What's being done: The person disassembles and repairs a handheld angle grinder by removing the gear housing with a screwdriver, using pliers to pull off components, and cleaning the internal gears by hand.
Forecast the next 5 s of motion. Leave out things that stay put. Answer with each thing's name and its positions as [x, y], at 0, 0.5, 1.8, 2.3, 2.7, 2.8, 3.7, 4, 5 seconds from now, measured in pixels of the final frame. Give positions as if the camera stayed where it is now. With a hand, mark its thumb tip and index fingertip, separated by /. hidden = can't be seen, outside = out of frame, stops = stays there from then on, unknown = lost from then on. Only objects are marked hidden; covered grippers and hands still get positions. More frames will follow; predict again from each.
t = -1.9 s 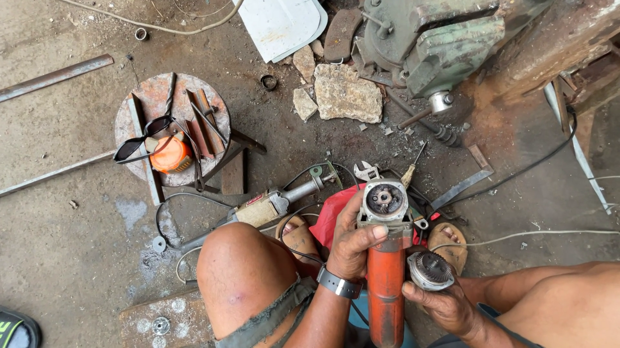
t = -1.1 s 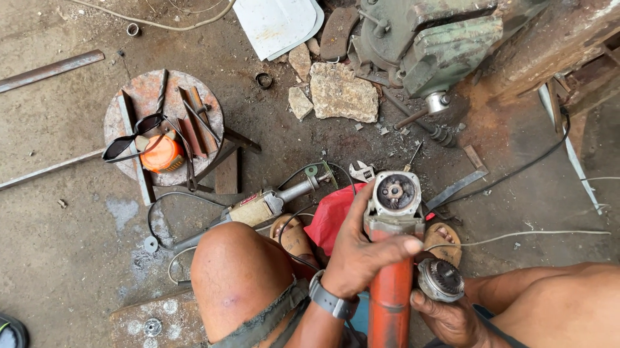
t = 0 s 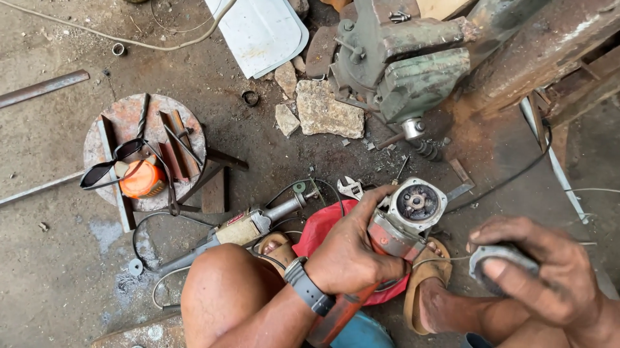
round metal gear housing cover with bevel gear: [504, 269] [462, 260] [457, 277] [458, 279] [456, 280] [456, 280] [454, 279] [451, 277] [447, 279]
left hand: [405, 264]/[401, 192] [410, 269]/[402, 193] [412, 274]/[403, 196] [411, 277]/[403, 196] [414, 278]/[405, 196] [413, 278]/[404, 196] [419, 279]/[403, 198] stops
right hand: [492, 266]/[479, 245] [442, 261]/[423, 222] [441, 281]/[431, 249] [442, 285]/[431, 250] [442, 286]/[431, 250] [441, 286]/[431, 250] [437, 285]/[432, 244] [435, 282]/[433, 239] [432, 288]/[436, 238]

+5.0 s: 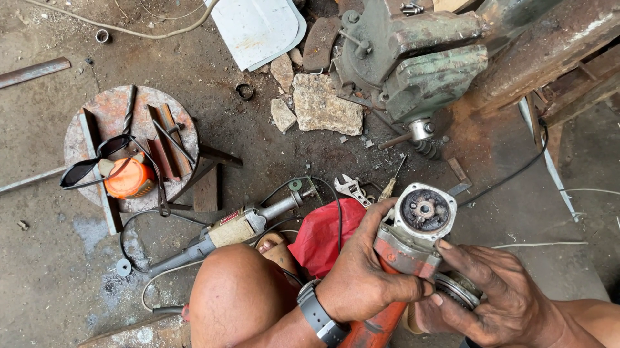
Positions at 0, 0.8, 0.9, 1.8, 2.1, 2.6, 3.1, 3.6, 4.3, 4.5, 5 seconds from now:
orange angle grinder body with open gear head: [400, 259] [404, 258] [408, 255] [416, 254] [411, 258] [406, 258] [405, 259] [410, 264] [415, 266] [416, 266] [420, 262]
round metal gear housing cover with bevel gear: [455, 290] [460, 289] [470, 286] [457, 294] [479, 287] [479, 283] [475, 283] [476, 288] stops
left hand: [427, 294]/[409, 206] [431, 287]/[411, 203] [427, 281]/[410, 200] [425, 285]/[411, 207] [424, 283]/[412, 205] [428, 287]/[409, 209] [431, 292]/[412, 211] [432, 299]/[415, 211] [434, 302]/[419, 216] [434, 300]/[419, 215] [436, 288]/[420, 209]
right hand: [439, 298]/[445, 247] [443, 298]/[450, 245] [450, 293]/[454, 239] [439, 301]/[426, 230] [460, 299]/[452, 236] [459, 291]/[459, 232] [458, 289]/[459, 238] [458, 290]/[461, 247] [457, 293]/[463, 250] stops

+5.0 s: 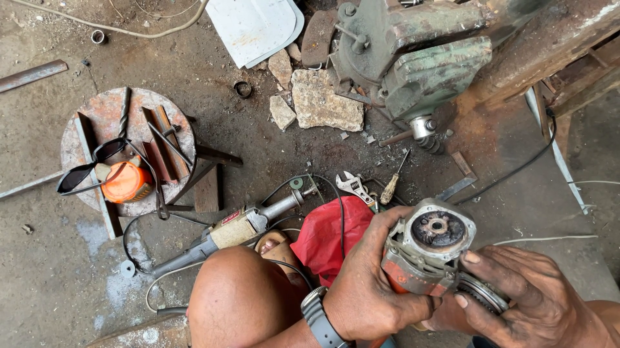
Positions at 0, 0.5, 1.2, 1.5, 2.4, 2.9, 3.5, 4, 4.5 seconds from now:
orange angle grinder body with open gear head: [420, 267] [422, 264] [434, 266] [436, 268] [402, 257] stops
round metal gear housing cover with bevel gear: [480, 293] [480, 292] [478, 309] [477, 311] [461, 278] [457, 280] stops
left hand: [438, 294]/[421, 211] [435, 290]/[415, 210] [436, 297]/[413, 230] [437, 300]/[416, 235] [439, 274]/[400, 196] [434, 272]/[397, 198] stops
right hand: [461, 297]/[466, 257] [461, 296]/[467, 258] [462, 311]/[472, 293] [461, 312]/[478, 299] [444, 277]/[444, 227] [439, 284]/[441, 230] [438, 286]/[439, 234] stops

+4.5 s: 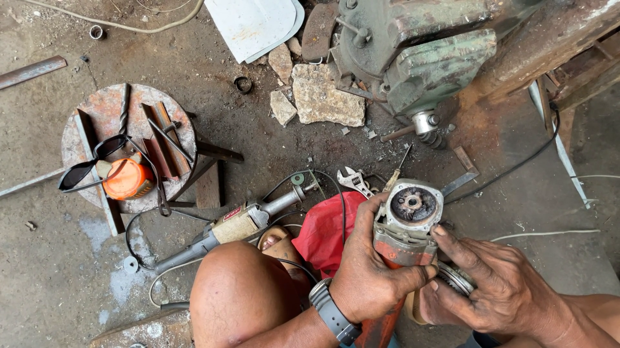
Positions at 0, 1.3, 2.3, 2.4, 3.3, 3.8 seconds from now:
orange angle grinder body with open gear head: [400, 252] [407, 251] [402, 253] [403, 253] [403, 252] [387, 257]
round metal gear housing cover with bevel gear: [454, 278] [457, 280] [455, 277] [456, 277] [442, 296] [413, 321]
left hand: [433, 270]/[398, 199] [436, 274]/[401, 199] [436, 274]/[401, 198] [435, 273]/[402, 198] [440, 258]/[399, 190] [426, 257]/[378, 179]
right hand: [437, 284]/[439, 231] [440, 286]/[444, 239] [438, 282]/[441, 232] [437, 281]/[441, 231] [428, 291]/[448, 220] [410, 301]/[404, 292]

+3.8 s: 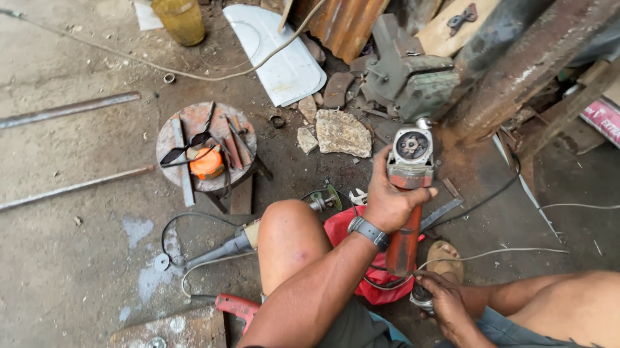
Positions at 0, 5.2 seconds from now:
orange angle grinder body with open gear head: [407, 198] [420, 203]
left hand: [433, 190]/[399, 149] [442, 209]/[416, 168]

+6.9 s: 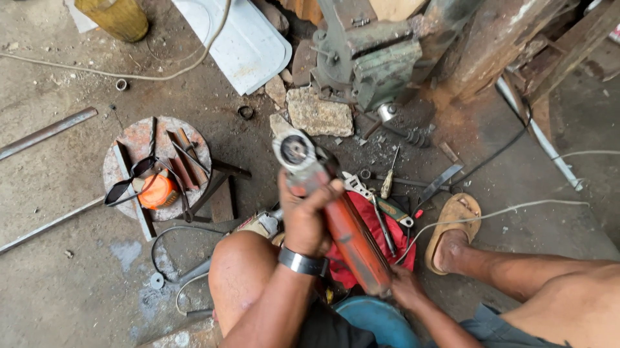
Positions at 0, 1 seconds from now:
orange angle grinder body with open gear head: [334, 213] [340, 185]
left hand: [339, 188]/[306, 163] [347, 153]/[307, 137]
right hand: [383, 276]/[377, 277] [457, 182]/[461, 151]

